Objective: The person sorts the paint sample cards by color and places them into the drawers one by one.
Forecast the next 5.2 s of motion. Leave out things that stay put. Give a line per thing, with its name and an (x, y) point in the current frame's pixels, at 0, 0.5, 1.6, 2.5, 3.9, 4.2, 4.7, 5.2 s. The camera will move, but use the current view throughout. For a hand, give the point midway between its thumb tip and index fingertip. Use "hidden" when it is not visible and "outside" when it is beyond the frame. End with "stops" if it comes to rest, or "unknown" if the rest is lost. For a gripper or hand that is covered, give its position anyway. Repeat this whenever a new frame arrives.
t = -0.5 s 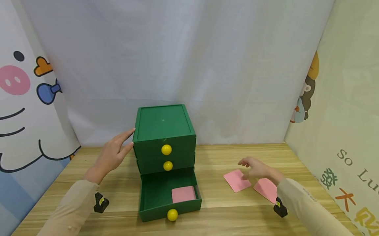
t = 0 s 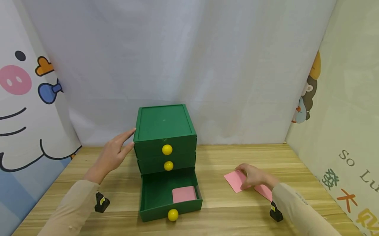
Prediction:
pink paint sample card: (237, 181) (238, 184) (235, 178) (193, 179) (171, 196) stops
right hand: (233, 175) (232, 178) (234, 164) (197, 165) (178, 183) (180, 179) (213, 165) (262, 175)

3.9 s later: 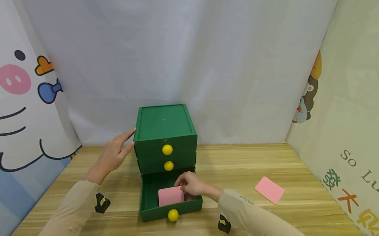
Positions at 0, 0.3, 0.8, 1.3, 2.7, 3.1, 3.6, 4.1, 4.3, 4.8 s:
pink paint sample card: (269, 189) (269, 189) (269, 189) (269, 189) (260, 183) (245, 172) (217, 169) (186, 179) (179, 184) (166, 195)
right hand: (178, 183) (180, 179) (213, 166) (263, 175) (264, 173) (249, 161) (222, 156) (194, 164) (187, 169) (175, 179)

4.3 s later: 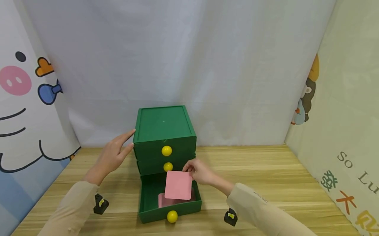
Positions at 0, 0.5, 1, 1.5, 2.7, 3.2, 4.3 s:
pink paint sample card: (178, 186) (165, 196) (158, 200) (157, 201) (157, 201) (156, 200) hidden
green drawer with yellow knob: (170, 199) (170, 199) (170, 199) (170, 199) (170, 199) (169, 198) (169, 181)
right hand: (186, 170) (174, 180) (166, 185) (168, 183) (172, 213) (171, 209) (170, 184)

